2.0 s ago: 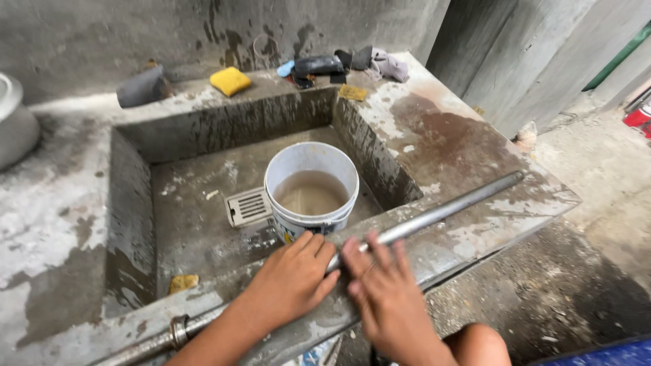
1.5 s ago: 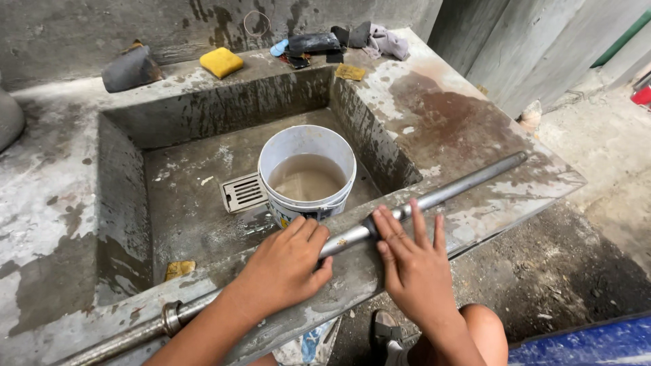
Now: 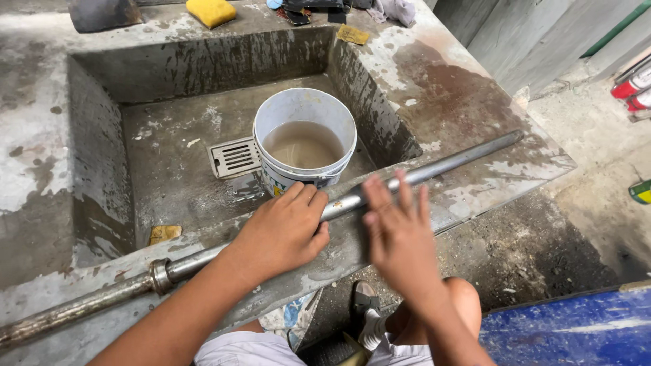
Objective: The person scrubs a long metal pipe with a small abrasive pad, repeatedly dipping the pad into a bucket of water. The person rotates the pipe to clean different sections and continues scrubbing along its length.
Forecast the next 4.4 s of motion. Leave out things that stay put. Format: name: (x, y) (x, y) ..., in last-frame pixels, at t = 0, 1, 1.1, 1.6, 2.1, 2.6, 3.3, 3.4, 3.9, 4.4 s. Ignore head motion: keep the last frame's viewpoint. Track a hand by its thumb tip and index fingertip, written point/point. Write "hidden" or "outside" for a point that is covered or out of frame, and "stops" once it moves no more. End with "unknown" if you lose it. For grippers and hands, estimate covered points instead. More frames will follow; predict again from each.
long metal pipe: (270, 234) (278, 229) (278, 229) (274, 228) (256, 234) (264, 234) (263, 234) (265, 235) (259, 241) (249, 247)
small dark abrasive pad: (363, 195) (298, 128) (305, 133) (357, 170) (385, 186) (436, 175) (435, 172) (438, 174) (487, 148) (436, 173)
left hand: (322, 228)/(315, 210) (330, 228)/(322, 215) (330, 225)/(320, 213) (335, 224)/(325, 200) (305, 234)/(302, 207) (315, 235)/(298, 220) (315, 232)/(301, 216) (316, 235)/(303, 216) (316, 237)/(300, 222) (321, 234)/(303, 222)
right hand: (366, 215)/(362, 178) (303, 136)/(301, 132) (311, 158)/(308, 151) (365, 180)/(354, 165) (400, 198)/(386, 176) (435, 183)/(436, 150) (457, 186)/(441, 148) (463, 196)/(442, 153) (488, 174)/(495, 133) (458, 196)/(443, 154)

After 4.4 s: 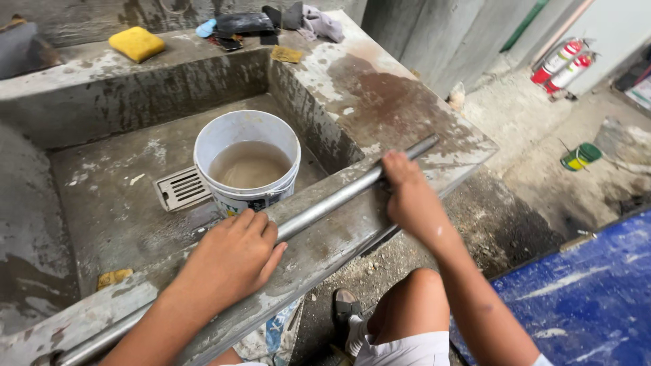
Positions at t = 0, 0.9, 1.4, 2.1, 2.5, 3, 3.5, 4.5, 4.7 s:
long metal pipe: (209, 277) (212, 278) (261, 244) (334, 207) (329, 213) (321, 223) (323, 219) (221, 268) (200, 255)
small dark abrasive pad: (384, 173) (361, 186) (400, 168) (432, 148) (305, 150) (255, 175) (258, 162) (370, 148) (368, 144)
left hand: (282, 250)/(263, 241) (283, 250)/(271, 236) (308, 240)/(290, 214) (190, 309)/(175, 287) (195, 312)/(178, 282) (221, 278)/(196, 277) (204, 280)/(187, 250) (150, 324)/(149, 292) (149, 301)/(133, 272)
right hand: (408, 191)/(388, 155) (365, 194)/(359, 173) (403, 176)/(396, 158) (439, 157)/(431, 142) (323, 149)/(314, 141) (264, 186)/(254, 189) (255, 157)/(252, 155) (373, 146)/(372, 140) (369, 139)/(370, 133)

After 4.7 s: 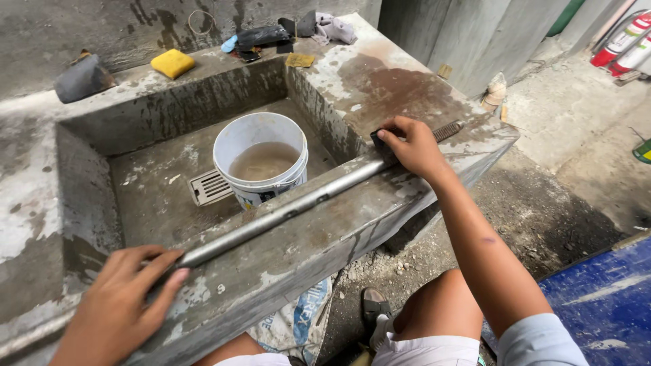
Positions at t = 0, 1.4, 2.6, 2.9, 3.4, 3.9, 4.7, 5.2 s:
long metal pipe: (224, 244) (172, 291) (165, 312) (156, 309) (143, 314) (145, 311) (169, 289) (169, 289)
small dark abrasive pad: (380, 139) (401, 149) (272, 153) (270, 132) (285, 167) (273, 119) (268, 137) (272, 128)
left hand: (180, 281)/(168, 256) (335, 225)/(324, 210) (320, 247)/(305, 228) (306, 244)/(290, 229) (316, 240)/(296, 226) (315, 225)/(292, 220) (250, 167)/(244, 164) (270, 130)/(262, 129)
right hand: (381, 134)/(383, 129) (407, 139)/(404, 138) (275, 157)/(270, 155) (274, 135)/(272, 132) (289, 176)/(284, 172) (274, 121)/(265, 111) (270, 141)/(271, 135) (273, 139)/(279, 130)

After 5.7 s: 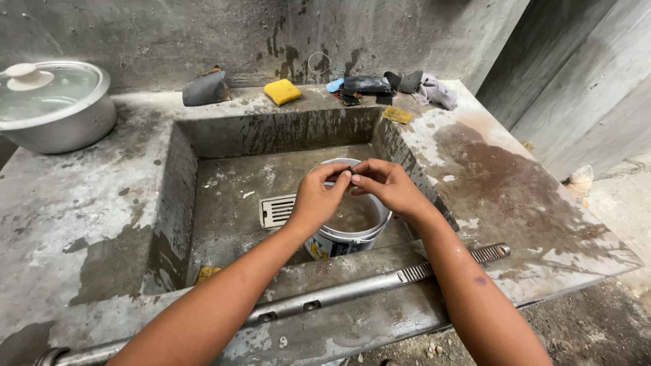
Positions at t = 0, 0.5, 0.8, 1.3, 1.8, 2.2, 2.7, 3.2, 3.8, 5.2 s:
long metal pipe: (229, 320) (229, 320) (229, 320) (229, 320) (229, 320) (229, 320) (229, 320) (229, 320) (229, 320) (253, 311)
small dark abrasive pad: (351, 175) (351, 181) (347, 184) (349, 187) (346, 191) (349, 189) (352, 185) (351, 179) (347, 164) (422, 277)
left hand: (347, 175)/(349, 167) (346, 175)/(350, 177) (344, 180)/(348, 178) (346, 180)/(347, 181) (344, 178)/(340, 181) (346, 196)/(341, 196) (353, 188)/(347, 184) (347, 174)/(348, 183) (333, 163)/(336, 171) (392, 292)/(387, 269)
right hand: (356, 178)/(351, 177) (362, 176)/(360, 180) (354, 180)/(355, 177) (355, 180)/(352, 184) (350, 192)/(347, 192) (350, 207)/(350, 207) (362, 196)/(357, 192) (356, 180)/(354, 170) (350, 167)/(348, 162) (421, 278)/(423, 272)

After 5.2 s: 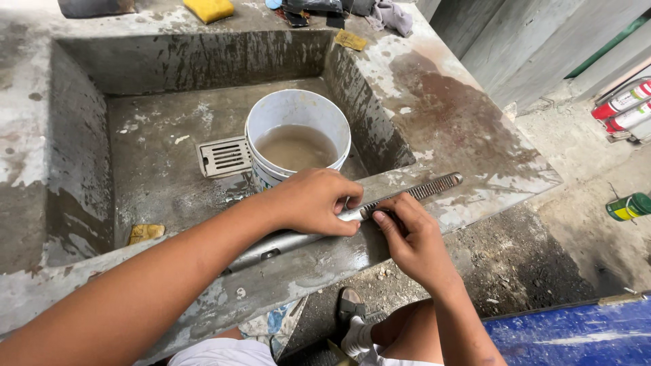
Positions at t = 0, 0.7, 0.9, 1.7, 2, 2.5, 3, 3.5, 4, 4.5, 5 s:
left hand: (352, 230)/(345, 209) (360, 230)/(347, 208) (362, 230)/(351, 207) (366, 234)/(352, 212) stops

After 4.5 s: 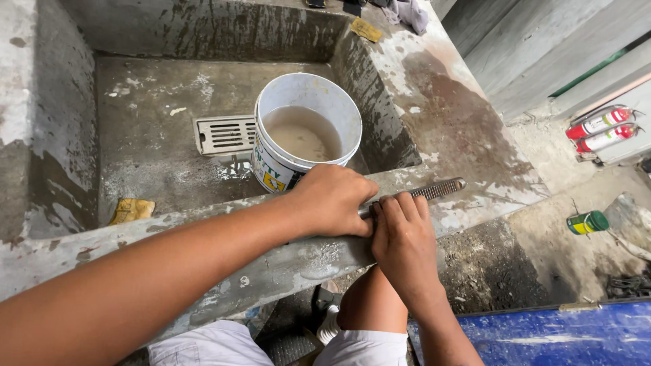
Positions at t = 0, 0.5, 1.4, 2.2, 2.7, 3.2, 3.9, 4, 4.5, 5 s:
long metal pipe: (212, 256) (209, 258) (203, 257) (196, 256) (194, 254) (206, 258) (205, 249) (200, 246) (203, 255) (208, 259)
small dark abrasive pad: (373, 209) (375, 215) (368, 209) (367, 219) hidden hidden (377, 182) (381, 190) (368, 213) (368, 214)
left hand: (368, 230)/(359, 203) (364, 230)/(354, 206) (360, 231)/(347, 205) (354, 230)/(343, 206) (357, 228)/(342, 205) (364, 232)/(337, 216) (357, 230)/(335, 202) (349, 232)/(339, 200) (355, 232)/(344, 209) (357, 232)/(344, 214)
right hand: (383, 215)/(383, 209) (380, 215)/(377, 209) (375, 218)/(375, 210) (374, 227)/(372, 220) (370, 149)/(374, 142) (300, 163)/(290, 159) (383, 183)/(376, 185) (385, 187)/(381, 186) (369, 215)/(374, 212) (368, 216)/(373, 211)

